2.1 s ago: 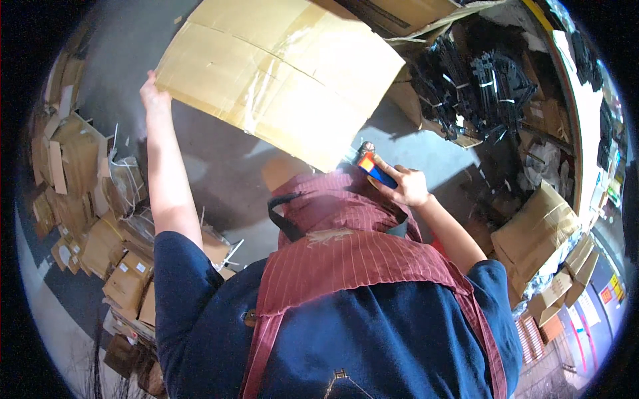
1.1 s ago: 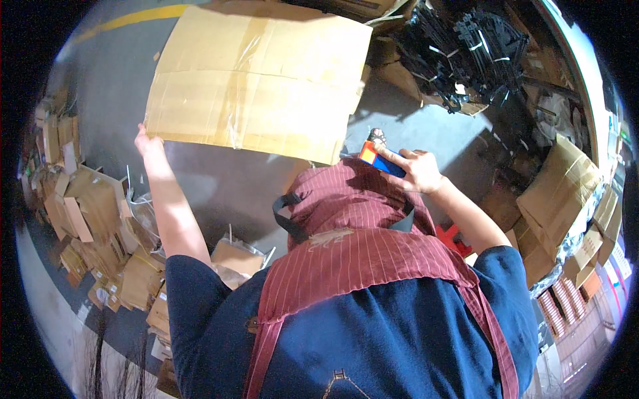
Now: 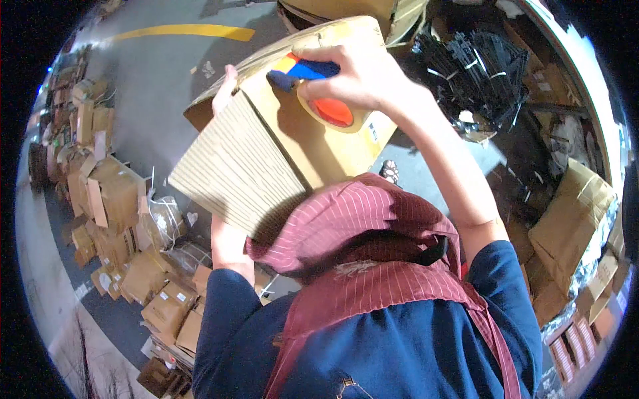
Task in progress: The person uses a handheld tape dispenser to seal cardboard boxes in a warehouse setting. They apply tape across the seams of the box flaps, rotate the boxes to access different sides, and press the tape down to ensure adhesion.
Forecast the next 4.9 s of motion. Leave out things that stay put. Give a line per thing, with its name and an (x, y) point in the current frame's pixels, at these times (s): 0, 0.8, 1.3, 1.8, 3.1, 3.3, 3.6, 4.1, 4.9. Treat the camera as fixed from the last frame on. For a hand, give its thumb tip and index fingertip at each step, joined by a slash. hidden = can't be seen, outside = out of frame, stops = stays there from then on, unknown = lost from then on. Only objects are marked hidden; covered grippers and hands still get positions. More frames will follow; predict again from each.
large brown cardboard box: (290, 125) (285, 120) (331, 147) (317, 121) (280, 125) (278, 117) (286, 113) (274, 150) (282, 168)
blue and orange tape dispenser: (319, 90) (317, 124) (432, 200) (363, 172) (331, 204) (329, 183) (335, 177) (358, 242) (338, 275)
left hand: (234, 74)/(267, 72) (218, 77)/(248, 76) (213, 100)/(271, 101) (195, 63)/(251, 63) (284, 28)/(273, 62) (300, 9)/(282, 31) outside/(355, 3) (301, 52)/(303, 52) (254, 48)/(274, 36)
right hand: (307, 91)/(302, 53) (315, 131)/(314, 92) (431, 219)/(424, 146) (354, 186)/(352, 119) (321, 213)/(362, 154) (318, 188)/(355, 135) (324, 183)/(362, 128) (346, 259)/(375, 176) (332, 297)/(360, 225)

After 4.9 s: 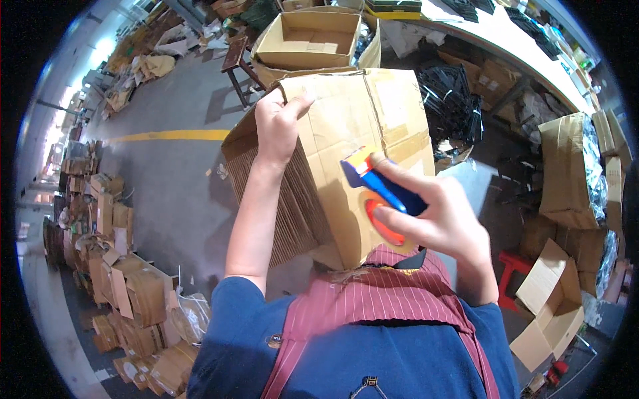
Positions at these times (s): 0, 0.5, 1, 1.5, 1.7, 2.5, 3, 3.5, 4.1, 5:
large brown cardboard box: (329, 165) (326, 155) (321, 154) (351, 158) (355, 157) (364, 155) (366, 154) (362, 152) stops
blue and orange tape dispenser: (384, 198) (373, 180) (325, 136) (313, 163) (311, 161) (330, 165) (380, 210) (399, 238) (387, 235) (363, 209)
left hand: (308, 95)/(315, 91) (350, 86)/(324, 105) (261, 79)/(272, 75) (291, 132)/(294, 127) (291, 127)/(296, 127) (292, 105)/(297, 107) (290, 105)/(295, 106) (286, 105)/(293, 106) (371, 208)/(377, 215) (350, 157)/(363, 157)
right hand: (386, 213)/(384, 161) (375, 182)/(368, 147) (312, 121)/(310, 91) (303, 156)/(309, 148) (300, 154)/(305, 141) (316, 159)/(322, 143) (375, 220)/(373, 182) (396, 247)/(396, 215) (386, 250)/(400, 220) (364, 221)/(371, 176)

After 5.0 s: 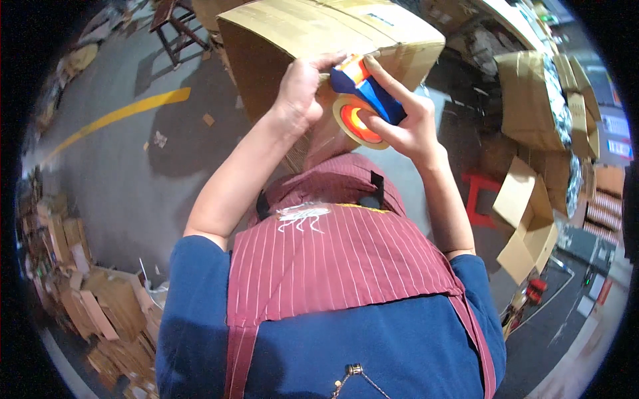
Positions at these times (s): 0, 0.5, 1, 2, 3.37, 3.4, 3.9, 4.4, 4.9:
large brown cardboard box: (324, 65) (361, 104) (364, 104) (317, 111) (315, 124) (315, 124) (299, 105) (345, 97) (345, 88)
blue and orange tape dispenser: (364, 102) (349, 101) (350, 135) (264, 136) (391, 172) (392, 171) (368, 146) (389, 70) (343, 57)
left hand: (338, 51)/(351, 52) (290, 82)/(305, 74) (289, 127)/(309, 130) (224, 139)/(232, 135) (234, 156)/(245, 144) (245, 158)/(257, 144) (336, 137)/(338, 136) (275, 63)/(317, 62) (271, 31)/(301, 29)
right hand: (367, 117)/(372, 64) (363, 118)/(341, 80) (360, 165)/(344, 118) (275, 149)/(256, 134) (398, 183)/(385, 169) (398, 182)/(385, 169) (371, 159)/(360, 138) (397, 80)/(371, 40) (346, 61)/(325, 34)

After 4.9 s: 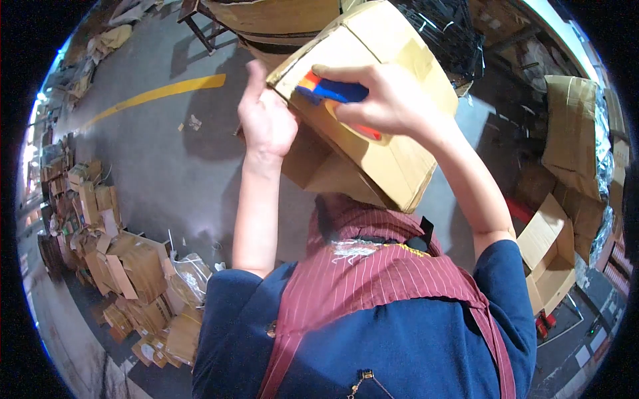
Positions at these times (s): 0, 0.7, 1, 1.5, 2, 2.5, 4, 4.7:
large brown cardboard box: (359, 115) (340, 92) (342, 89) (347, 87) (343, 86) (362, 90) (332, 96) (318, 109)
blue and orange tape dispenser: (339, 102) (474, 195) (446, 194) (427, 195) (407, 188) (423, 162) (434, 93) (417, 87)
left hand: (261, 66)/(299, 56) (240, 54)/(252, 50) (242, 51)/(259, 47) (383, 125)/(386, 124) (377, 126)/(383, 122) (415, 147)/(405, 143) (297, 142)/(301, 134) (380, 116)/(406, 112)
right hand: (341, 110)/(321, 69) (476, 206)/(468, 167) (446, 208)/(442, 174) (426, 208)/(430, 171) (407, 195)/(397, 164) (418, 165)/(418, 149) (454, 83)/(440, 80) (440, 84)/(425, 71)

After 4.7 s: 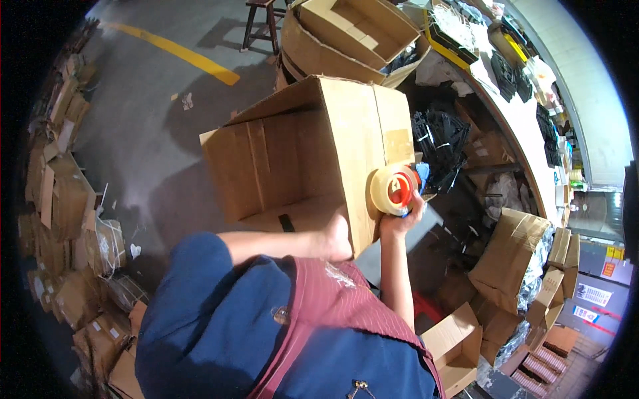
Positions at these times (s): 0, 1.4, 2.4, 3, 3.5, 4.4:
large brown cardboard box: (315, 165) (309, 144) (301, 155) (302, 158) (302, 151) (295, 160)
blue and orange tape dispenser: (399, 188) (416, 190) (427, 193) (427, 197) (420, 193) (428, 202)
right hand: (419, 193)/(411, 178) (428, 210)/(416, 195) (439, 202)/(430, 196) (430, 205)/(432, 199) (433, 205)/(422, 192) (440, 211)/(433, 204)

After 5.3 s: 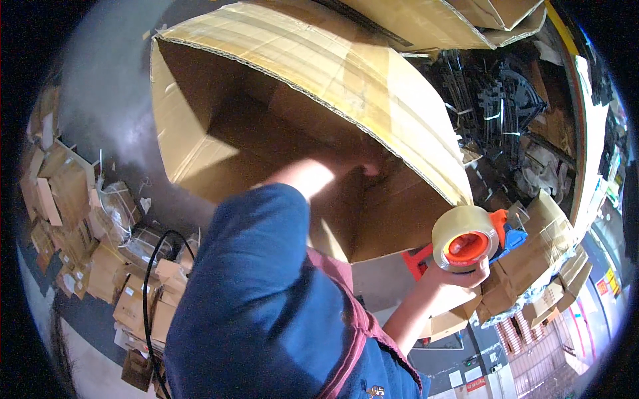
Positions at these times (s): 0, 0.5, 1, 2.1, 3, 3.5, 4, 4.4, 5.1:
large brown cardboard box: (312, 135) (309, 136) (311, 138) (310, 135) (328, 157) (278, 257) (205, 231) (178, 173) (352, 128)
blue and orange tape dispenser: (477, 237) (477, 237) (480, 238) (474, 221) (413, 265) (445, 292) (403, 270) (391, 247) (399, 261)
right hand: (484, 261)/(481, 238) (481, 262)/(481, 241) (470, 256)/(483, 245) (483, 244)/(478, 225) (423, 276)/(419, 265) (448, 301)/(449, 294) (408, 275)/(411, 267) (395, 249)/(398, 245) (403, 262)/(402, 262)

